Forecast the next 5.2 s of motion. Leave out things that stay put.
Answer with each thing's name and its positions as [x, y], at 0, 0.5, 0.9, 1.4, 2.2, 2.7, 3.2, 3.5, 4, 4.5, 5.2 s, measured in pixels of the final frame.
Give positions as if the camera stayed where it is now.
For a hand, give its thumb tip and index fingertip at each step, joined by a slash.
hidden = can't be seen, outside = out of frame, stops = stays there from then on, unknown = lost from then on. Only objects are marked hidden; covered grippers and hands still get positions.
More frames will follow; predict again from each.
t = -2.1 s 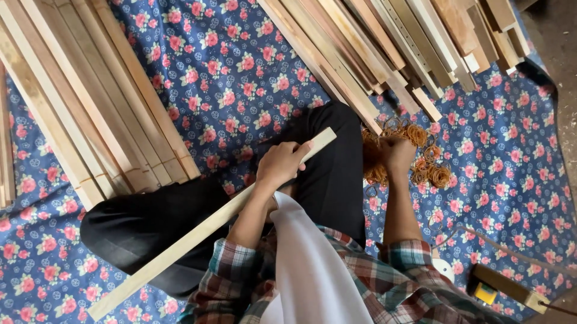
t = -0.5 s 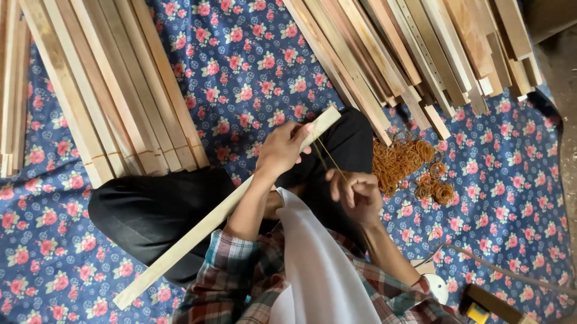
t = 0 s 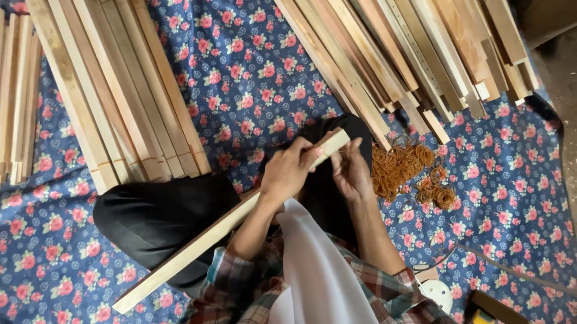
pale wooden slat bundle: [232, 221] [177, 186] [188, 128] [246, 91] [281, 94] [324, 109] [268, 185] [246, 205] [247, 212] stops
orange rubber band: [326, 151] [325, 173] hidden hidden [300, 195] [238, 213] [170, 232] [154, 244] [153, 255] [155, 259] [150, 258]
left hand: [317, 151]/[312, 152] [319, 173]/[306, 176] [318, 191]/[304, 175] [247, 68]/[247, 75] [307, 76]/[302, 85] [298, 140]/[288, 140] [319, 183]/[302, 175] [358, 156]/[343, 159] [352, 163]/[340, 164] [352, 164]/[340, 165] [346, 160]/[337, 164]
right hand: [357, 139]/[345, 133] [333, 176]/[326, 163] [309, 194]/[311, 201] [298, 183]/[291, 180] [308, 170]/[291, 165] [422, 71]/[409, 61] [392, 136]/[393, 125] [373, 152]/[375, 145] unknown

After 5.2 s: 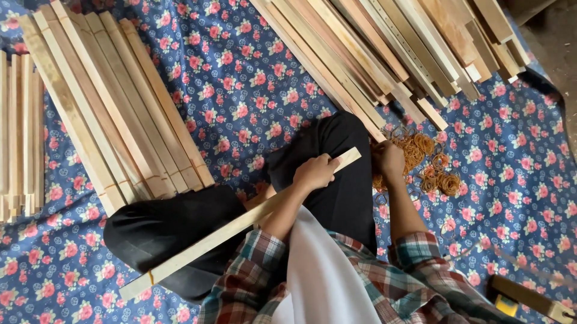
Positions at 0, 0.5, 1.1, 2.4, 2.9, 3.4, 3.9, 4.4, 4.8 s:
pale wooden slat bundle: [241, 223] [240, 225] [246, 217] [228, 222] [223, 242] [213, 244] [320, 159] [347, 157] [340, 153]
orange rubber band: [151, 278] [149, 279] [149, 279] [144, 293] [134, 306] [127, 301] [206, 266] [272, 238] [277, 236]
orange rubber band: hidden hidden [368, 140] [324, 144] [337, 158] [328, 154] [410, 65] hidden hidden
left hand: [335, 160]/[328, 165] [336, 162]/[329, 164] [338, 150]/[331, 152] [319, 143]/[315, 138] [316, 165]/[317, 167] [313, 162]/[315, 168] [283, 189]/[281, 188] [312, 198]/[317, 173] [312, 193]/[320, 169]
right hand: [374, 152]/[376, 149] [388, 154]/[391, 150] [373, 138]/[376, 134] [365, 141]/[338, 133] [340, 144]/[318, 137] [334, 172]/[331, 147] [421, 64]/[416, 46] [444, 29]/[436, 30] [427, 26]/[412, 31]

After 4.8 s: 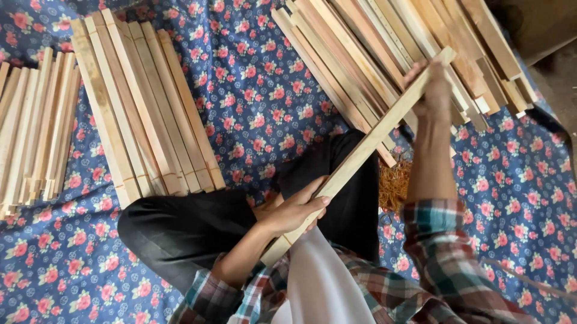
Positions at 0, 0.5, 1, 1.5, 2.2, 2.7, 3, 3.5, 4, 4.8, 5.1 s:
pale wooden slat bundle: [359, 156] [372, 140] [391, 121] [389, 102] [191, 97] [173, 93] [170, 105] stops
pinkish wooden slat pair with drilled holes: hidden hidden hidden hidden [348, 92] [348, 92] [348, 92] [336, 86] [312, 93] [307, 104] [306, 106]
orange rubber band: [288, 240] [298, 226] [308, 212] hidden hidden hidden hidden hidden hidden hidden hidden
left hand: [327, 198]/[335, 178] [311, 189]/[328, 192] [318, 195]/[322, 200] [331, 210]/[326, 202] [231, 172]/[207, 161] [216, 169]/[207, 152] [235, 161]/[219, 148] [343, 166]/[340, 159] [327, 137]/[332, 134] [309, 151]/[323, 151] [312, 148]/[326, 151]
right hand: [441, 57]/[428, 61] [462, 37]/[449, 42] [488, 22]/[459, 31] [468, 24]/[438, 13] [208, 132]/[214, 122] [192, 133]/[194, 113] [254, 123]/[252, 115] [357, 128]/[369, 124] [349, 121]/[352, 125] [312, 130]/[321, 128] [307, 133]/[316, 129]

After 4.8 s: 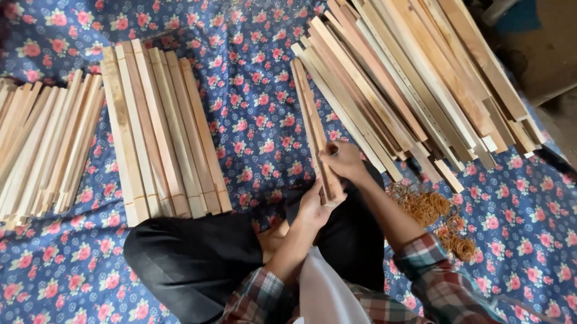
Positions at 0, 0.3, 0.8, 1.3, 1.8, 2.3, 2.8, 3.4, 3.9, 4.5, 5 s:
pinkish wooden slat pair with drilled holes: [316, 131] [315, 133] [304, 131] [332, 167] [318, 185] [316, 194] [317, 204] [316, 210] [304, 213] [287, 221] [284, 225]
left hand: [317, 176]/[331, 177] [320, 173]/[334, 177] [327, 178]/[323, 186] [280, 252]/[282, 248] [280, 222]/[266, 230] [283, 227]/[263, 226] [285, 240]/[265, 234] [278, 251]/[272, 234] [369, 175]/[352, 182] [358, 190]/[349, 201] [354, 195]/[348, 204]
right hand: [320, 156]/[329, 154] [315, 158]/[325, 155] [309, 163]/[317, 158] [371, 106]/[364, 99] [383, 123]/[371, 117] [383, 146]/[387, 130] [389, 149]/[399, 133] [385, 157]/[395, 143] [377, 158]/[391, 146] [393, 186]/[393, 180] [395, 177]/[396, 176]

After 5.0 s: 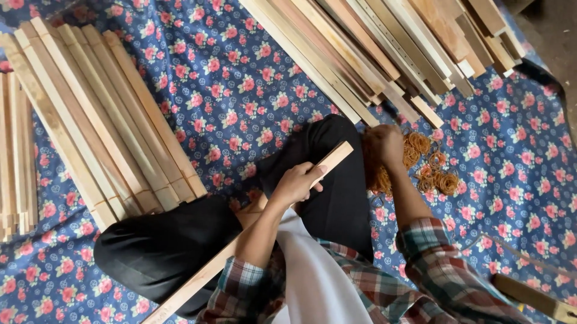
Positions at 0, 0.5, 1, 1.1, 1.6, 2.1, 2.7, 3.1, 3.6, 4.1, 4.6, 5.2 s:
pinkish wooden slat pair with drilled holes: [242, 238] [238, 244] [239, 245] [242, 240] [238, 230] [205, 228] [134, 116] [253, 72] [272, 90] [293, 98] [291, 180] [269, 227]
orange rubber band: hidden [350, 139] [328, 160] [317, 156] [334, 147] [331, 152] [315, 177] [306, 186] [296, 197] [271, 216] [188, 258] [186, 315]
left hand: [323, 171]/[319, 180] [317, 175]/[314, 182] [316, 171]/[311, 167] [312, 159]/[305, 153] [311, 153]/[308, 142] [307, 179]/[310, 163] [305, 184]/[295, 171] [252, 70]/[205, 70] [286, 77]/[285, 82] [304, 112]/[299, 109] [281, 206]/[275, 182] [291, 227]/[274, 201]
right hand: [367, 135]/[368, 133] [354, 137]/[347, 124] [323, 178]/[316, 165] [316, 176]/[311, 172] [351, 148]/[353, 120] [338, 153]/[339, 131] [306, 190]/[306, 158] [301, 174]/[295, 176] [287, 198]/[284, 201] [302, 182]/[288, 166] [408, 83]/[407, 63] [356, 136]/[350, 123]

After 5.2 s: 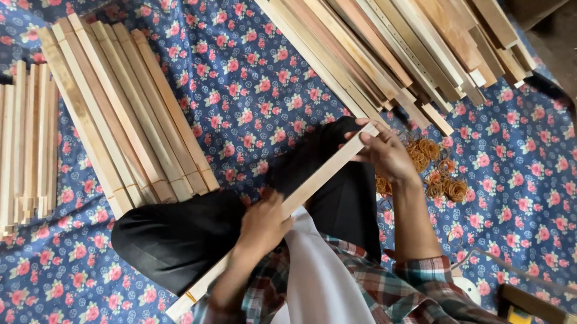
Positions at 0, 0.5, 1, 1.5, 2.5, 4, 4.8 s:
pinkish wooden slat pair with drilled holes: [275, 218] [259, 217] [244, 216] [248, 215] [252, 207] [236, 208] [207, 213]
orange rubber band: [190, 297] [177, 279] [157, 270] [158, 272] [157, 273] [142, 284] [91, 260]
orange rubber band: hidden hidden hidden hidden [354, 149] [335, 149] [335, 157]
left hand: [296, 219]/[280, 193] [352, 157]/[342, 164] [340, 162]/[332, 165] [337, 165]/[330, 164] [342, 148]/[340, 147] [318, 141]/[316, 138] [318, 172]/[318, 163]
right hand: [365, 133]/[359, 121] [367, 144]/[367, 134] [383, 136]/[386, 133] [396, 141]/[399, 140] [347, 148]/[350, 141] [344, 172]/[341, 176] [344, 149]/[345, 143]

